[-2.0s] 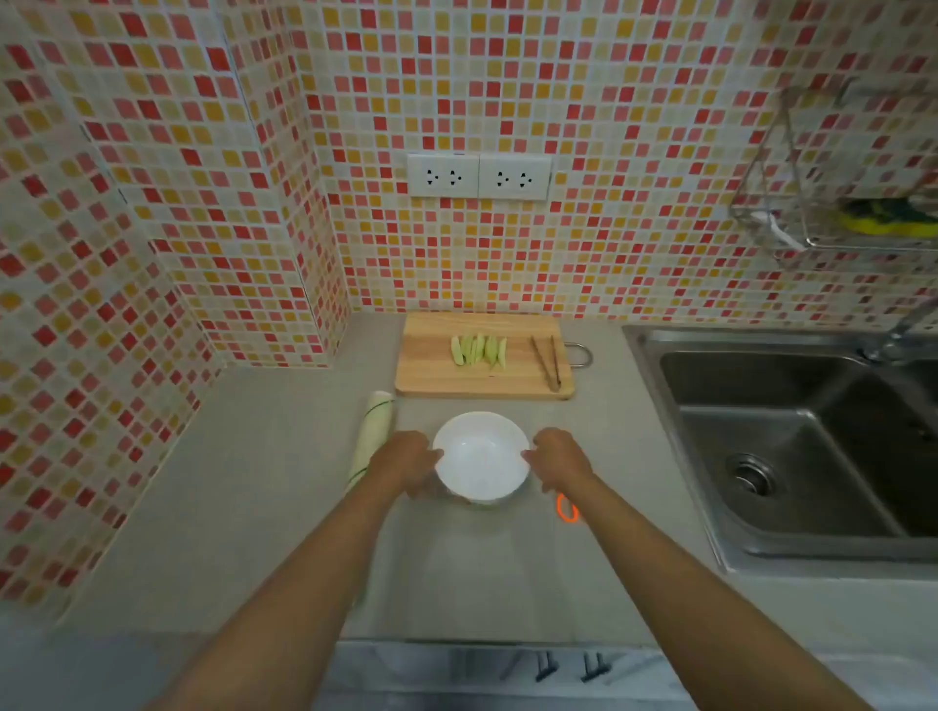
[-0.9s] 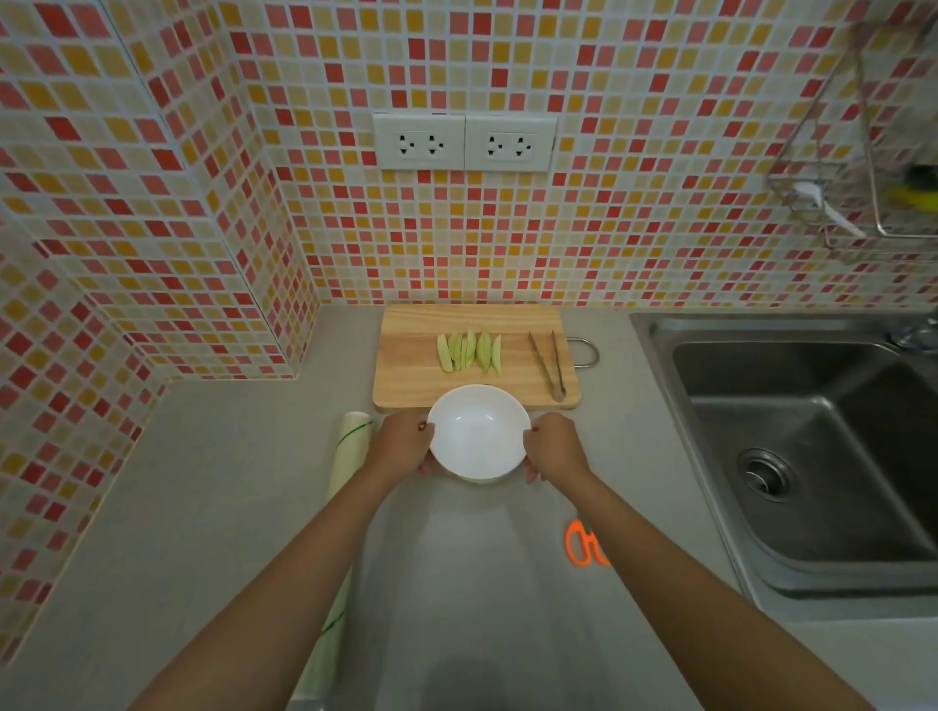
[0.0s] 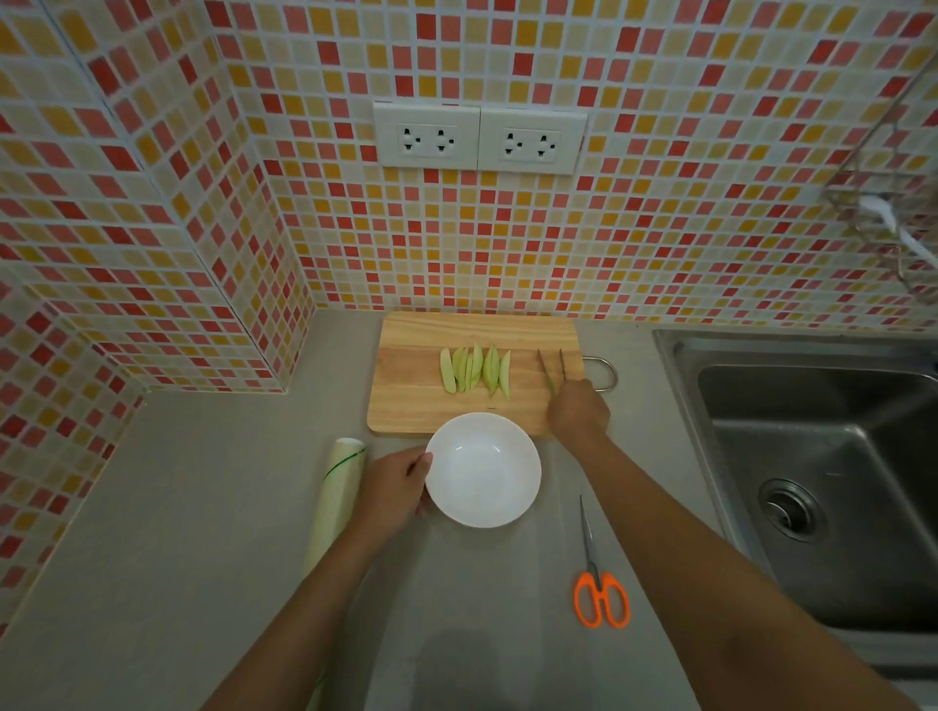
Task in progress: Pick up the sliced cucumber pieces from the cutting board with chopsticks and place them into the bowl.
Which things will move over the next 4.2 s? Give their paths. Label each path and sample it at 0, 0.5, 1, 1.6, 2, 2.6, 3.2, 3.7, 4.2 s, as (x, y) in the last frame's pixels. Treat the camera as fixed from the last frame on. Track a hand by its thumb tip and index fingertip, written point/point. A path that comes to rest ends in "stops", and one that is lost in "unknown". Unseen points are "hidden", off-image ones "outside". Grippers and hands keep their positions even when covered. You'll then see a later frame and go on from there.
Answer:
metal tongs: (554, 375) (515, 382) (516, 391) (519, 448) (520, 428) (504, 388) (514, 438) (483, 375) (493, 385)
cucumber slice: (506, 374) (506, 374) (505, 371) (492, 422) (500, 478) stops
cucumber slice: (491, 369) (491, 369) (491, 369) (491, 369) (491, 369) (493, 370) (483, 480) stops
right hand: (565, 403)/(565, 396) (521, 397)/(524, 408) (521, 405)/(527, 411) (533, 474)/(554, 496) (526, 446)/(546, 477) (512, 407)/(520, 419) (520, 459)/(541, 488) (488, 391)/(492, 399) (502, 404)/(511, 420)

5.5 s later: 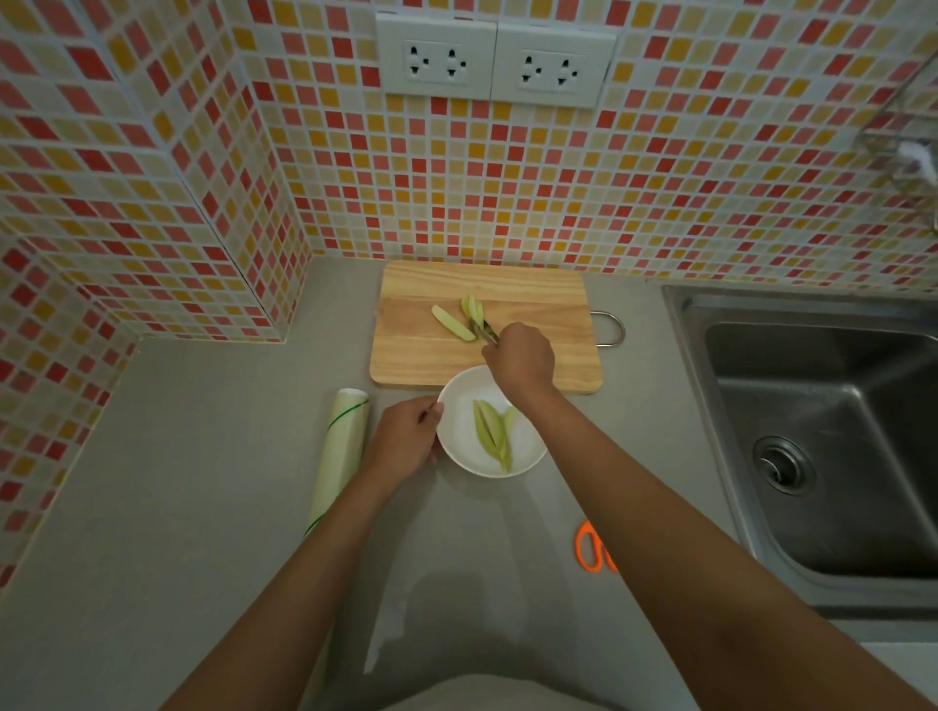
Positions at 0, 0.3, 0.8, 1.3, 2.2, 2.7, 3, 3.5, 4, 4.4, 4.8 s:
metal tongs: (488, 334) (510, 351) (518, 423) (486, 323) (508, 355) (477, 338) (494, 339) (511, 446) (562, 338) (555, 328) (558, 339)
cucumber slice: (476, 314) (491, 317) (472, 452) stops
cucumber slice: (466, 308) (466, 308) (466, 308) (472, 308) (510, 418) stops
cucumber slice: (453, 323) (453, 323) (453, 323) (453, 323) (453, 323) (452, 320) (469, 317) (488, 426) stops
right hand: (497, 352)/(500, 364) (522, 368)/(538, 390) (529, 441)/(548, 467) (498, 341)/(498, 350) (517, 374)/(527, 390) (488, 352)/(495, 362) (509, 356)/(522, 375) (516, 459)/(527, 477) (559, 347)/(575, 357) (548, 348)/(569, 352) (547, 374)/(558, 411)

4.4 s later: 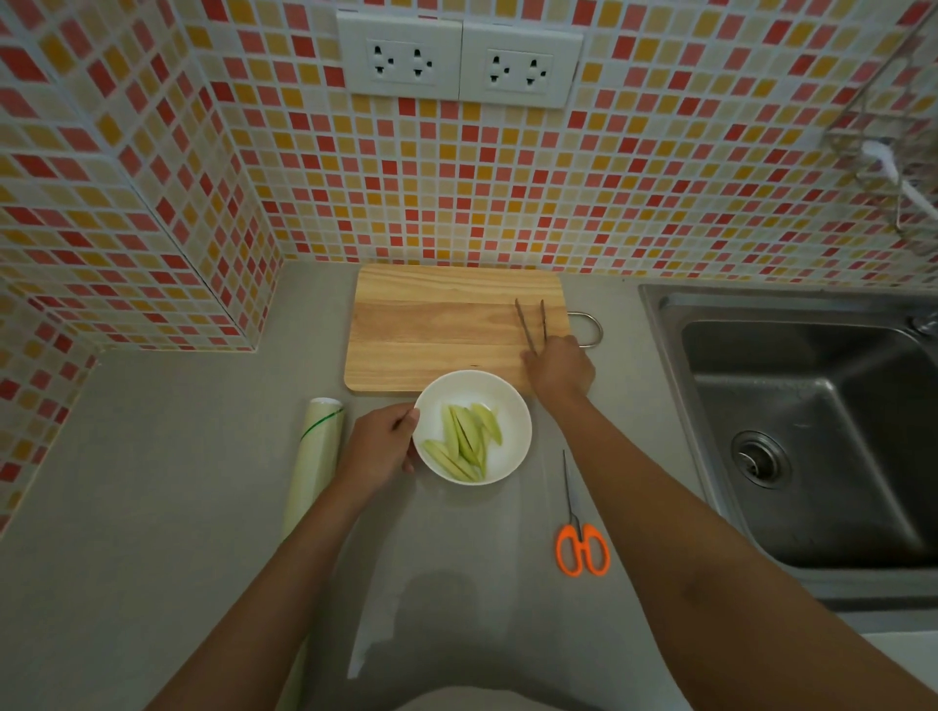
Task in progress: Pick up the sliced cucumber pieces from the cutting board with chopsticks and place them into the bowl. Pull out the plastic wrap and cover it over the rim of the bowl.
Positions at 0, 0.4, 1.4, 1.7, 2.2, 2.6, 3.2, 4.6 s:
white bowl: (472, 428) (473, 428) (471, 518) (471, 514) (470, 537) stops
roll of plastic wrap: (300, 523) (300, 523) (300, 523) (300, 523) (314, 530) (324, 521) (396, 485) (426, 521)
left hand: (410, 410)/(426, 429) (412, 410)/(428, 426) (408, 480)/(427, 499) (384, 473)/(389, 470) (330, 491)/(293, 504) (336, 470)/(317, 483) (371, 424)/(380, 430) (414, 462)/(419, 464)
right hand: (526, 350)/(547, 354) (525, 378)/(536, 415) (530, 477)/(536, 519) (532, 472)/(525, 502) (545, 476)/(535, 501) (518, 465)/(520, 466) (405, 493)/(415, 500) (455, 413)/(457, 435)

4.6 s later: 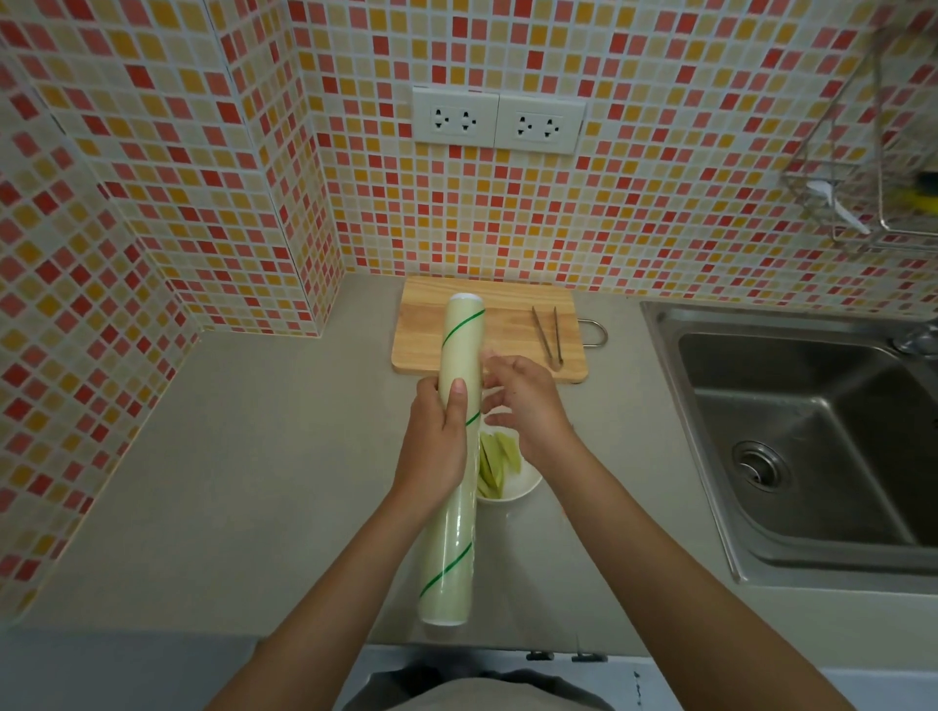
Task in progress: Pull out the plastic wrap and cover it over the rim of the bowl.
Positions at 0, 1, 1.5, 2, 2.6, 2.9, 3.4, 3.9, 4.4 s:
roll of plastic wrap: (457, 452) (447, 422) (448, 409) (450, 402) (451, 387) (448, 386) (447, 392) (447, 392) (465, 417)
left hand: (456, 377)/(458, 389) (442, 347)/(447, 373) (445, 332)/(446, 355) (451, 331)/(442, 350) (456, 329)/(427, 328) (451, 329)/(426, 331) (439, 326)/(444, 352) (428, 323)/(445, 351) (442, 344)/(474, 375)
right hand: (485, 352)/(486, 371) (492, 384)/(495, 417) (486, 385)/(486, 421) (485, 395)/(484, 419) (480, 395)/(481, 427) (486, 402)/(493, 426) (485, 407)/(481, 436) (487, 415)/(490, 450) (493, 358)/(484, 394)

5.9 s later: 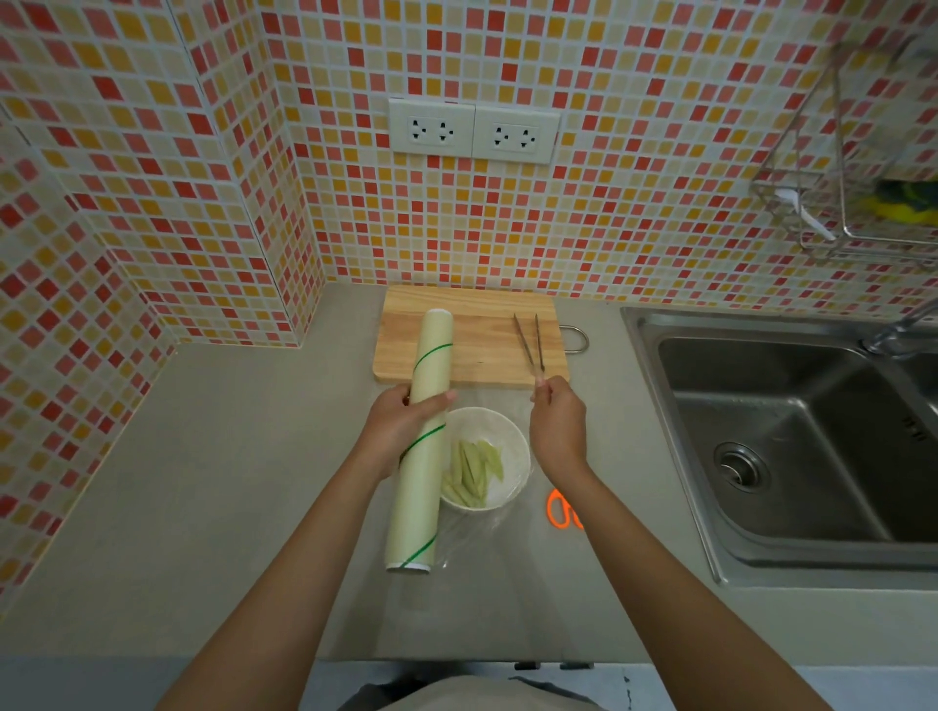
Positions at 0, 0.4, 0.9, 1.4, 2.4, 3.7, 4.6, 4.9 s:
roll of plastic wrap: (425, 432) (416, 437) (404, 445) (400, 449) (402, 457) (403, 458) (402, 457) (393, 461)
left hand: (455, 394)/(441, 397) (441, 401)/(420, 394) (427, 409)/(415, 403) (432, 416)/(408, 398) (416, 418)/(411, 406) (420, 419)/(414, 406) (420, 419)/(415, 410) (405, 421)/(390, 401)
right hand: (546, 377)/(534, 400) (554, 381)/(545, 403) (558, 399)/(551, 420) (558, 406)/(554, 430) (544, 430)/(545, 449) (521, 401)/(503, 396) (520, 425)/(498, 417) (516, 427)/(496, 421)

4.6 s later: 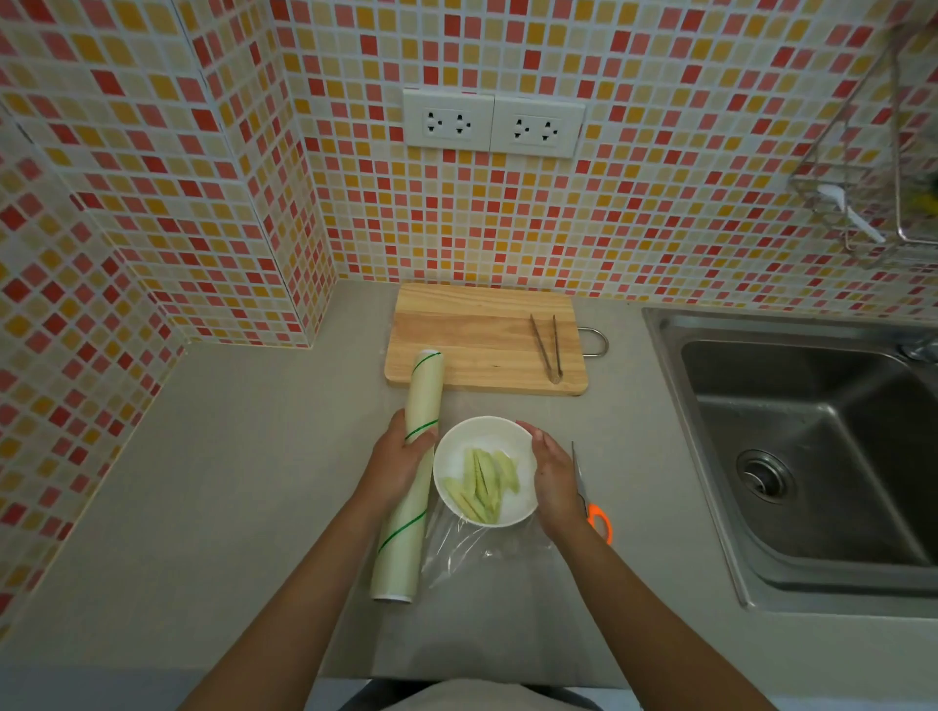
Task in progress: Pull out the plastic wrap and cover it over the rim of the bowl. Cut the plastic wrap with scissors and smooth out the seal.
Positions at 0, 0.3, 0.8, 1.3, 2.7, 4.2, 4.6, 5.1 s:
roll of plastic wrap: (413, 468) (404, 471) (398, 469) (392, 470) (395, 462) (394, 459) stops
orange-handled scissors: (586, 504) (586, 504) (586, 504) (586, 504) (585, 513) (434, 677) (411, 628) (405, 610)
left hand: (432, 428)/(427, 418) (417, 429)/(401, 408) (416, 431)/(410, 419) (396, 429)/(405, 422) (401, 421)/(411, 422) stops
right hand: (536, 436)/(514, 427) (532, 438)/(511, 431) (532, 434)/(509, 428) (532, 435)/(509, 428) (589, 524)/(599, 513) (428, 626)/outside (409, 583)/(414, 654) (403, 567)/(397, 634)

